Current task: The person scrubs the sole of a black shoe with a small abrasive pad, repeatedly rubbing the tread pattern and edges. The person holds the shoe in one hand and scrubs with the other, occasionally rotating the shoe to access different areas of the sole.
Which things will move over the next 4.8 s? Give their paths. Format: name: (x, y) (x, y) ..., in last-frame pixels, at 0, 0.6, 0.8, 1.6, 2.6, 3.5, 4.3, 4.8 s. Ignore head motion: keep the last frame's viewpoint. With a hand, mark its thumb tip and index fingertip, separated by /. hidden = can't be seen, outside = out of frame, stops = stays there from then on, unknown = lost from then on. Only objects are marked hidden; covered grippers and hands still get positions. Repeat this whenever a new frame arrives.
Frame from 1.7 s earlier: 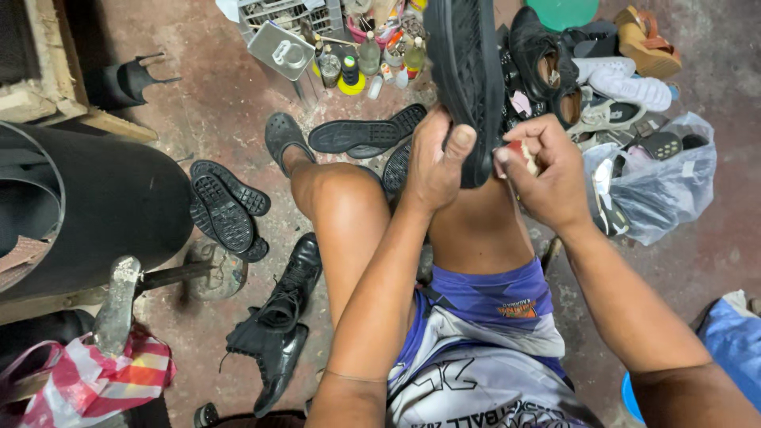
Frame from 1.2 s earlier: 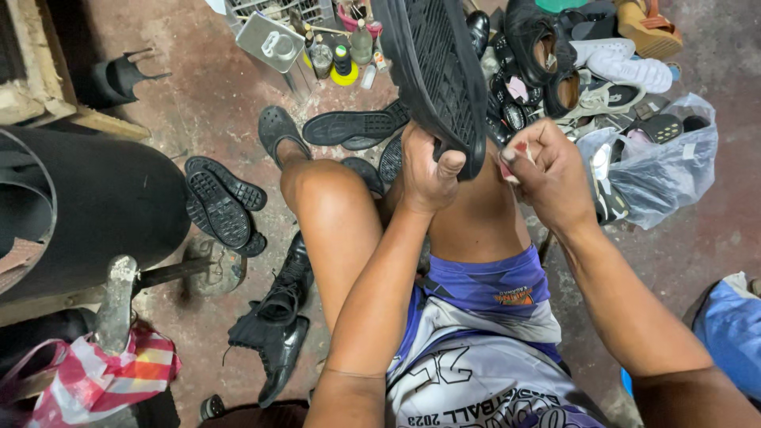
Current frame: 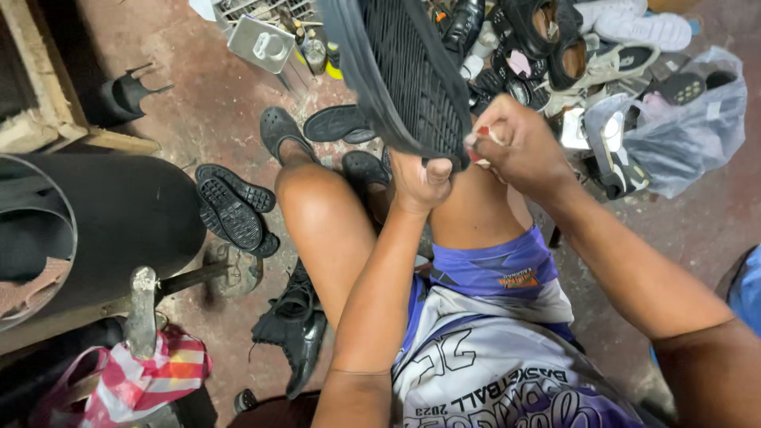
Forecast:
black rubber shoe sole: (402, 69) (373, 87) (364, 134) (433, 236) (417, 231) (313, 148) (375, 206) (334, 170)
small red abrasive pad: (482, 140) (495, 134) (488, 149) (494, 164) (487, 149) (520, 111) (545, 104) (564, 98)
left hand: (447, 169)/(440, 113) (451, 172)/(449, 132) (465, 191)/(445, 145) (466, 168)/(458, 135) (453, 143)/(436, 118) (419, 156)/(394, 116) (420, 125)/(387, 95) (457, 153)/(413, 92)
right hand: (478, 140)/(489, 134) (488, 124)/(499, 118) (474, 150)/(484, 139) (480, 161)/(493, 158) (477, 143)/(489, 138) (520, 95)/(520, 92) (506, 134)/(497, 127) (556, 86)/outside

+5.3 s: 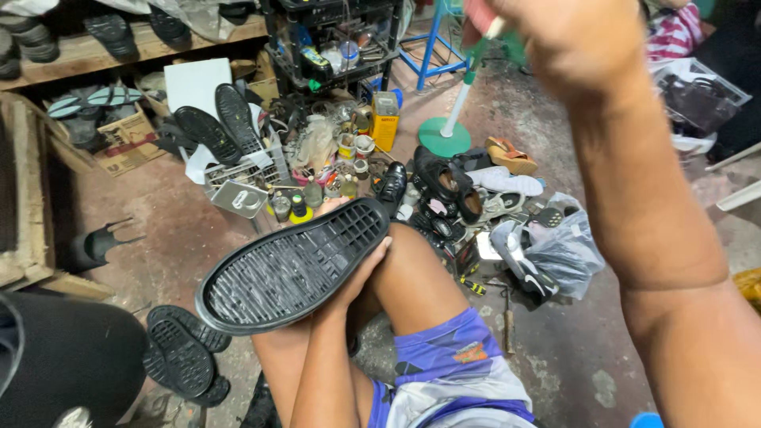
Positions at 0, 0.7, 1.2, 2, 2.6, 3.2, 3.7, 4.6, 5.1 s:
black rubber shoe sole: (297, 264) (387, 323) (396, 318) (368, 325) (383, 303) (393, 291) stops
small red abrasive pad: (442, 234) (415, 254) (420, 242) (413, 262) (408, 254) (405, 235) (411, 261) (390, 208) (390, 227)
left hand: (389, 241)/(345, 202) (384, 258)/(374, 239) (387, 258)/(382, 235) (384, 255)/(359, 243) (376, 252)/(374, 223) (344, 230)/(363, 216) (336, 219)/(349, 219) (343, 223)/(343, 209) (343, 218)/(346, 208)

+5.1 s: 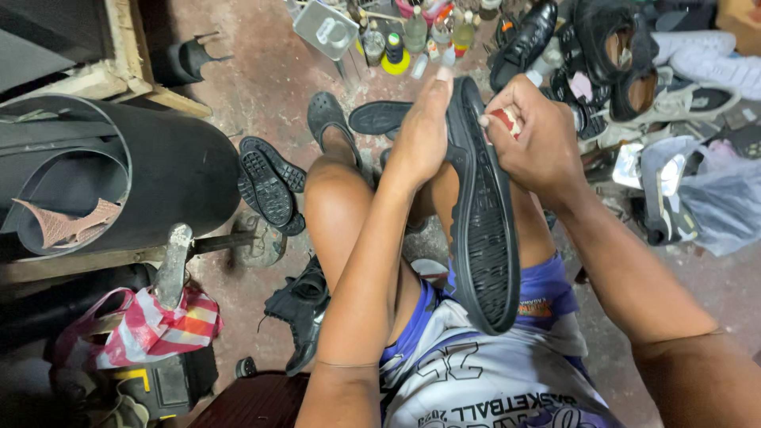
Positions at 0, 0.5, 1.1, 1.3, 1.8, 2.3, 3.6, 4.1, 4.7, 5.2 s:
black rubber shoe sole: (482, 202) (481, 207) (479, 205) (470, 199) (471, 200) (476, 181) (463, 171) (476, 179) (466, 144) (439, 155)
small red abrasive pad: (504, 120) (509, 138) (509, 149) (493, 93) (495, 111) (508, 104) (505, 179) (509, 112) (559, 71) (500, 148)
left hand: (444, 90)/(451, 74) (447, 112)/(451, 81) (444, 102)/(456, 86) (432, 80)/(461, 83) (421, 80)/(445, 72) (469, 72)/(457, 49) (413, 64)/(445, 52) (469, 103)/(456, 78) (437, 68)/(451, 65) (398, 84)/(445, 83)
right hand: (488, 116)/(496, 110) (494, 131)/(503, 131) (496, 141)/(503, 140) (481, 87)/(491, 86) (477, 110)/(485, 103) (487, 102)/(500, 97) (491, 160)/(504, 161) (493, 112)/(504, 110) (540, 57)/(551, 64) (483, 146)/(484, 142)

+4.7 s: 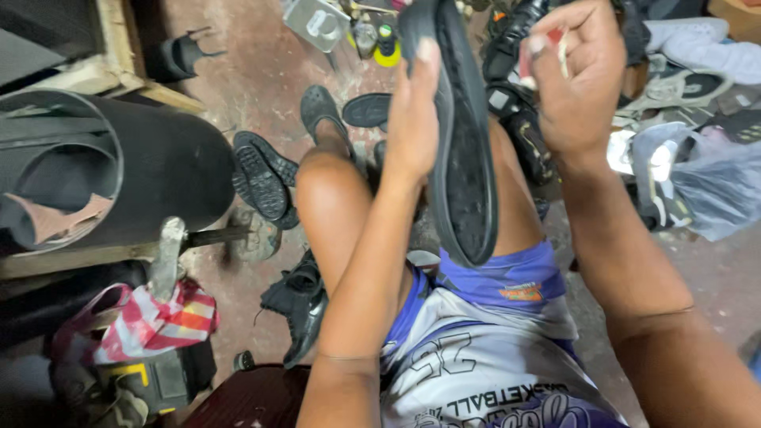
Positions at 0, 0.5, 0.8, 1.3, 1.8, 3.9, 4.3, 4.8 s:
black rubber shoe sole: (455, 131) (429, 142) (433, 135) (420, 137) (423, 140) (391, 139) (395, 164) (449, 151)
small red abrasive pad: (543, 55) (489, 134) (497, 125) (486, 129) (489, 134) hidden (485, 230) (535, 179)
left hand: (423, 54)/(439, 52) (385, 71)/(434, 70) (395, 53)/(446, 54) (378, 54)/(441, 65) (379, 54)/(445, 69) (338, 61)/(401, 48) (344, 91)/(404, 99) (413, 84)/(459, 98)
right hand: (525, 41)/(536, 48) (472, 132)/(473, 129) (478, 121)/(479, 118) (472, 127)/(474, 121) (474, 131)/(477, 125) unknown

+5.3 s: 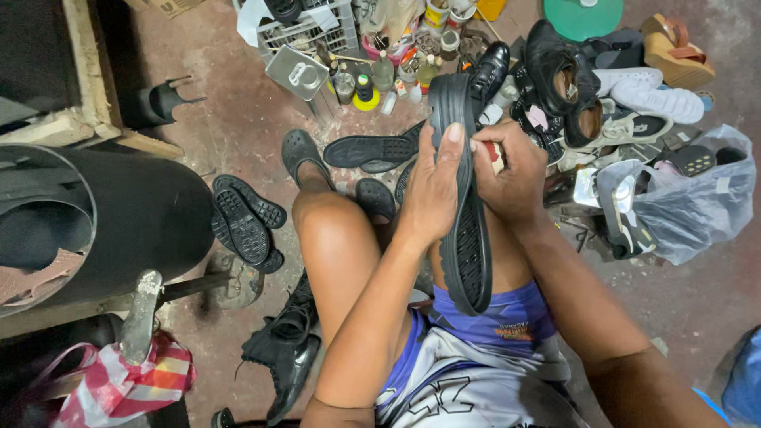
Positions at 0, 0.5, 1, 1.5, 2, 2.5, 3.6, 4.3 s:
black rubber shoe sole: (464, 193) (439, 191) (458, 201) (455, 196) (457, 157) (464, 151) (289, 147) (384, 150)
small red abrasive pad: (491, 153) (520, 201) (492, 143) (495, 117) (483, 147) (492, 151) hidden (517, 198)
left hand: (447, 139)/(448, 128) (415, 128)/(451, 142) (457, 148)/(439, 120) (448, 138)/(426, 122) (453, 111)/(411, 79) (473, 111)/(431, 62) (242, 97)/(295, 94) (367, 131)/(368, 120)
right hand: (475, 149)/(482, 145) (515, 198)/(519, 188) (476, 144)/(484, 139) (483, 110)/(491, 110) (474, 149)/(479, 140) (480, 150)/(482, 149) (644, 183)/(642, 190) (524, 196)/(520, 185)

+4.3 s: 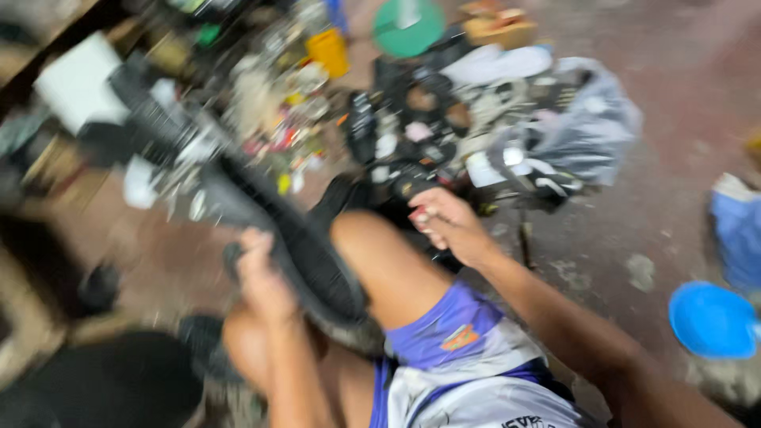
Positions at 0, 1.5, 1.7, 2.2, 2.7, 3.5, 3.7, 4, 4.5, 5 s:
black rubber shoe sole: (283, 240) (292, 228) (313, 218) (319, 207) (318, 205) (321, 205) stops
small red abrasive pad: (419, 216) (387, 240) (397, 237) (369, 211) (373, 217) (391, 229) (371, 196) (388, 223) (393, 221) (410, 239)
left hand: (257, 235)/(256, 224) (285, 228)/(316, 207) (301, 217)/(330, 208) (313, 212)/(334, 198) (311, 212)/(334, 197) (316, 220)/(336, 198) (322, 220)/(343, 198) (319, 222)/(333, 194) (323, 215)/(346, 203) (318, 217)/(341, 202)
right hand: (422, 212)/(416, 204) (370, 238)/(374, 234) (388, 238)/(389, 232) (355, 212)/(356, 207) (354, 211)/(355, 209) (369, 228)/(369, 226) (360, 203)/(362, 201) (374, 228)/(374, 223) (375, 219)/(377, 216) (400, 235)/(405, 229)

